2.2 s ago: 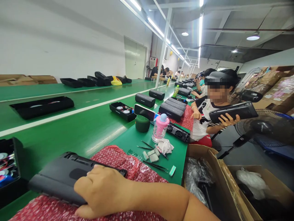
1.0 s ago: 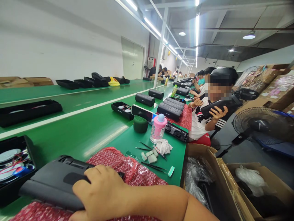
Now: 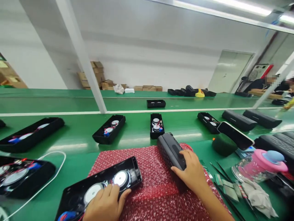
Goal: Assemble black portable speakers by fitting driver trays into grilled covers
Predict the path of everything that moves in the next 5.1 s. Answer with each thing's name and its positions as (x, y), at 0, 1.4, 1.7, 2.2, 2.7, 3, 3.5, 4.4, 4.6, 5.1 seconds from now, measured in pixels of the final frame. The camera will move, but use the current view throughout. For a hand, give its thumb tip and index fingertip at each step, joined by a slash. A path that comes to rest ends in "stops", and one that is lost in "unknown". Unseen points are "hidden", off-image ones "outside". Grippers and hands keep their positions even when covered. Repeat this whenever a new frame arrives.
black speaker with grilled cover: (173, 153) (180, 165) (184, 165) (183, 165) stops
right hand: (176, 166)/(180, 154) (173, 159)/(174, 149) (179, 157)/(179, 145) (176, 163)/(183, 144) (177, 161)/(185, 144) (177, 161)/(184, 145) (177, 162)/(183, 148) (177, 162)/(185, 146) stops

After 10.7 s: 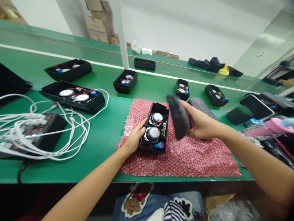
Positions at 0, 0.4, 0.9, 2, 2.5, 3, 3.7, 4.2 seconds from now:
black speaker with grilled cover: (202, 110) (202, 110) (202, 110) (202, 110) (202, 110) (202, 110) (201, 119) (199, 120)
black tray with two drivers: (155, 128) (140, 140) (142, 145) (150, 135) (158, 134) (160, 132) (150, 129) (142, 126)
black speaker cover panel: (179, 117) (154, 129) (152, 129) (156, 127) (160, 126) (162, 124) (146, 124) (142, 122)
left hand: (146, 127)/(149, 118) (141, 123)/(148, 118) (141, 122)/(148, 119) (153, 123)/(151, 113) (165, 132)/(158, 110) (173, 113)/(162, 98) (156, 124)/(150, 102) (148, 123)/(141, 101)
right hand: (184, 133)/(174, 103) (166, 119)/(146, 124) (167, 117)/(144, 122) (156, 113)/(153, 108) (198, 106)/(193, 106) (176, 123)/(176, 123) (215, 108)/(210, 104) (205, 114)/(201, 115)

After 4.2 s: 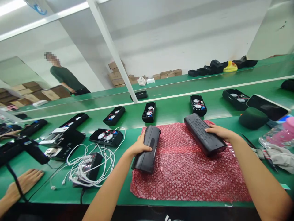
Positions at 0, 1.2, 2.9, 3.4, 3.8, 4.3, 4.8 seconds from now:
black speaker with grilled cover: (204, 134) (203, 135) (208, 135) (201, 148) (180, 140) (152, 118) (142, 122)
black tray with two drivers: (146, 153) (148, 162) stops
black speaker cover panel: (147, 149) (148, 159) stops
left hand: (151, 149)/(145, 131) (162, 122)/(157, 115) (219, 99)/(215, 102) unknown
right hand: (203, 130)/(202, 130) (212, 133)/(206, 127) (240, 141)/(216, 125) (233, 157)/(204, 132) (196, 146)/(190, 117) (150, 134)/(163, 110) (143, 139)/(153, 112)

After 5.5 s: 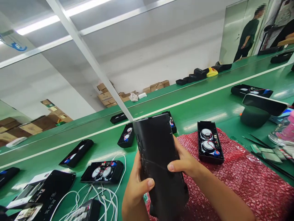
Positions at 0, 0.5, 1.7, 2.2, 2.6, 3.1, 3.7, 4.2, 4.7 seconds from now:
black speaker with grilled cover: (160, 163) (162, 163) (164, 159) (165, 169) (165, 165) stops
left hand: (152, 179)/(147, 144) (159, 182)/(150, 142) unknown
right hand: (168, 167)/(160, 135) (175, 169)/(161, 136) (172, 184)/(170, 132) (167, 180)/(174, 135) (166, 175)/(174, 134) stops

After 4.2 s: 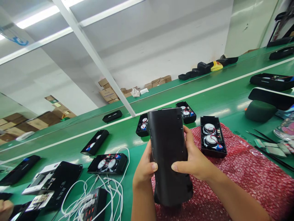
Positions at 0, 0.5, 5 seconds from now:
black speaker with grilled cover: (169, 156) (169, 156) (182, 116)
left hand: (160, 163)/(161, 135) (158, 164)/(160, 135) (152, 142)/(157, 143)
right hand: (172, 164)/(178, 127) (171, 165)/(178, 127) (174, 159)/(167, 137)

